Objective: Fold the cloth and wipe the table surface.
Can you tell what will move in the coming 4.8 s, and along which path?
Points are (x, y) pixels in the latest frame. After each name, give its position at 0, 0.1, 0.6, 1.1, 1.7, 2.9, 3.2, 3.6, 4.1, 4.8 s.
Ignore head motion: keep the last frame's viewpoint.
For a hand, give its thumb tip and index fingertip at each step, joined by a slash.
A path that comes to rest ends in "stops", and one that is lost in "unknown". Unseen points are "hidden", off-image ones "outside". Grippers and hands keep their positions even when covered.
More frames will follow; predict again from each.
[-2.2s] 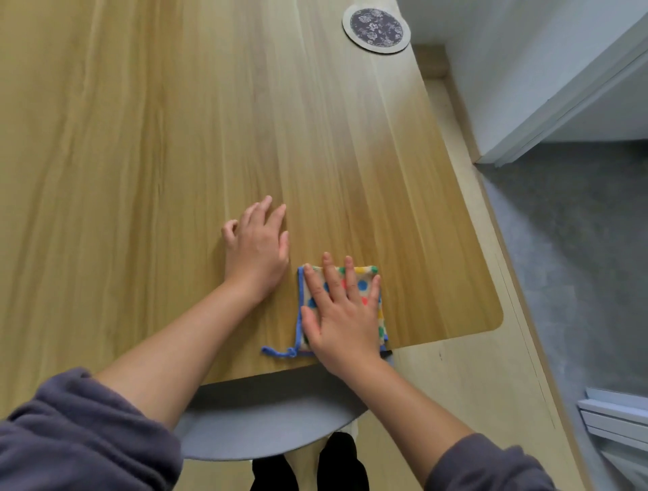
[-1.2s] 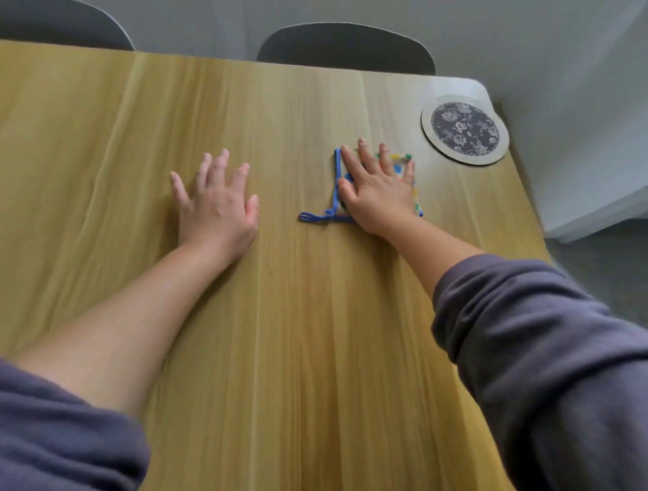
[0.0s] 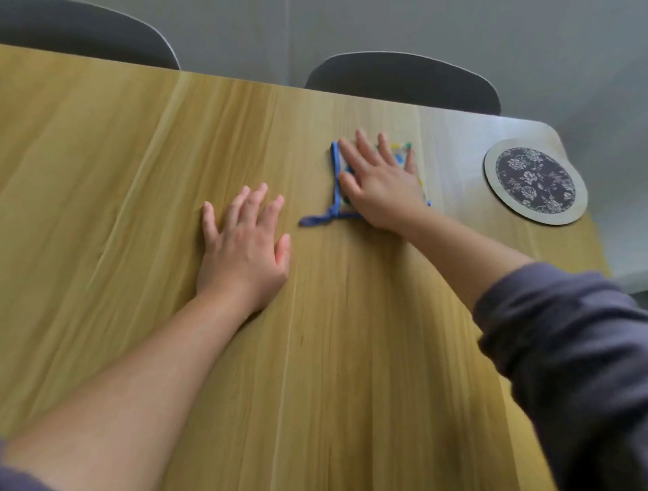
polka-dot cloth with blue trim: (378, 180) (375, 147) (353, 182) (359, 297) (348, 431) outside outside outside outside (287, 209)
left hand: (284, 234)/(277, 196) (284, 232)/(277, 195) (282, 232)/(277, 195) (261, 291)/(262, 252) outside/(204, 417) outside/(199, 417) outside/(192, 417) (98, 470)/(105, 398) (107, 417)/(110, 354) (179, 231)/(171, 190)
right hand: (343, 170)/(342, 139) (345, 136)/(346, 109) (318, 176)/(313, 143) (315, 289)/(315, 243) (295, 422)/(305, 354) outside outside outside outside/(180, 419) (246, 193)/(261, 156)

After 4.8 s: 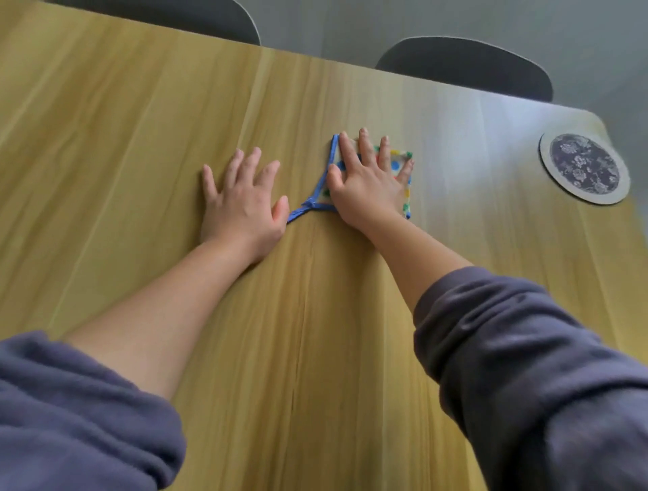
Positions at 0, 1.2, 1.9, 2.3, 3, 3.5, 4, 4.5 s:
polka-dot cloth with blue trim: (369, 180) (348, 91) (317, 160) (306, 219) (299, 80) (278, 167) (295, 202) (295, 188)
left hand: (282, 195)/(271, 158) (283, 197)/(273, 164) (263, 193)/(263, 166) (201, 202)/(193, 160) (199, 208)/(195, 172) (201, 205)/(196, 166) stops
right hand: (336, 164)/(346, 131) (320, 78)/(326, 54) (280, 151)/(282, 117) (263, 206)/(270, 166) (267, 65)/(278, 43) (237, 158)/(243, 124) (258, 186)/(274, 153) (257, 174)/(273, 140)

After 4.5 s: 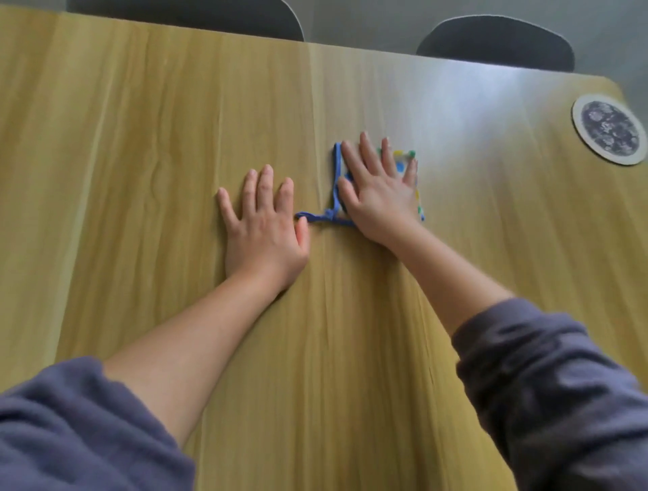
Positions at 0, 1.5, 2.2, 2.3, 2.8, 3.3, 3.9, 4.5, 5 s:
polka-dot cloth with blue trim: (378, 186) (362, 411) (384, 247) (380, 218) (392, 248) outside outside outside outside
left hand: (300, 215)/(282, 178) (282, 365)/(266, 316) (290, 328)/(276, 279) (290, 330)/(276, 282) (289, 327)/(277, 280) (223, 466)/(201, 406) outside/(154, 489) stops
right hand: (342, 177)/(347, 141) (313, 417)/(314, 356) (346, 241)/(350, 200) (345, 210)/(349, 173) (355, 243)/(358, 202) outside/(396, 475) outside outside/(258, 485) outside

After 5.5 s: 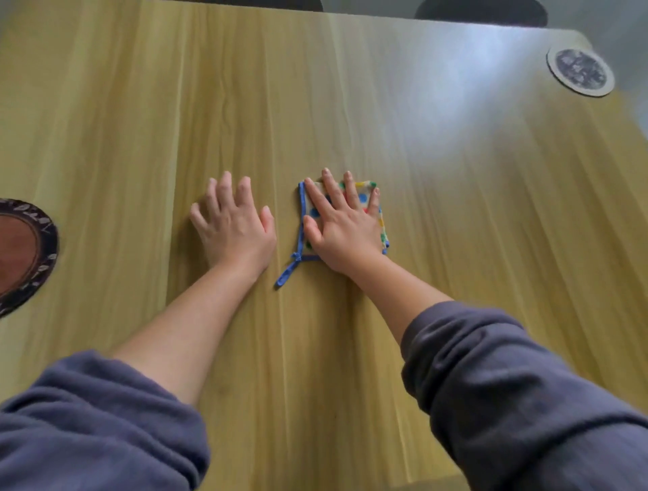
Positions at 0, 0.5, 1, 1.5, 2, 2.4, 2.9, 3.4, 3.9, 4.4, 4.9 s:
polka-dot cloth with blue trim: (342, 221) (329, 95) (317, 45) (288, 32) (308, 60) (278, 49) (297, 128) (288, 119) (279, 42) (173, 42) (282, 67)
left hand: (261, 209)/(241, 181) (255, 123)/(229, 102) (254, 122)/(230, 105) (255, 124)/(229, 106) (257, 121)/(230, 104) (256, 126)/(230, 103) (242, 126)/(231, 100) (180, 111)/(163, 83) (177, 108)/(164, 85) (177, 111)/(165, 91) (179, 109)/(164, 81)
right hand: (309, 213)/(310, 177) (301, 87)/(302, 61) (293, 34)/(296, 15) (262, 21)/(267, 0) (282, 56)/(277, 32) (251, 38)/(254, 16) (265, 124)/(264, 93) (255, 110)/(260, 80) (251, 28)/(262, 10) (139, 38)/(134, 14) (254, 50)/(266, 29)

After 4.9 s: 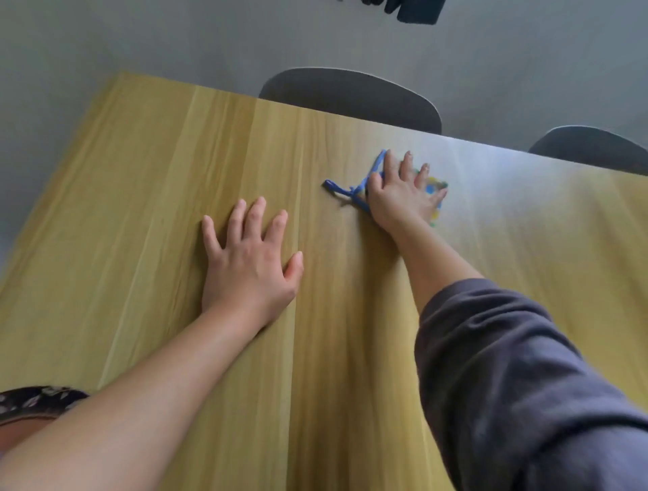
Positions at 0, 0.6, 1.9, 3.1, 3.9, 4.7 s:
polka-dot cloth with blue trim: (403, 194) (415, 218) (441, 343) outside outside outside
left hand: (298, 249)/(280, 208) (297, 249)/(279, 208) (249, 372)/(236, 315) (230, 482)/(219, 412) outside outside
right hand: (378, 175)/(389, 151) (389, 200)/(401, 174) (411, 319)/(425, 279) outside/(455, 448) outside outside

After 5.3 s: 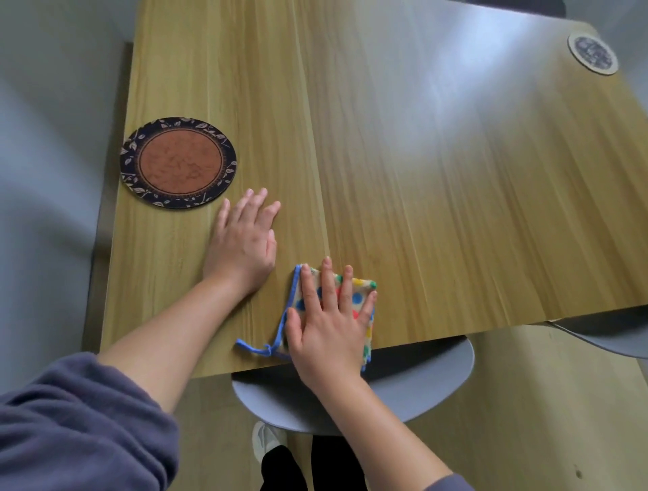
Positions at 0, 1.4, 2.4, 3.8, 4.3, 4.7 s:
polka-dot cloth with blue trim: (329, 317) (311, 9) (196, 9) (294, 91) (279, 83) (176, 44)
round brown mat with dark leaf-patterned rim: (178, 162) (178, 162) (178, 162) outside outside outside
left hand: (268, 233)/(274, 204) (196, 67)/(196, 53) (194, 71)/(195, 55) outside (152, 19)/(155, 1) (98, 17)/(109, 4)
right hand: (293, 309)/(307, 270) outside (165, 3)/outside (266, 83)/(266, 57) (254, 59)/(273, 39) (140, 29)/(146, 2)

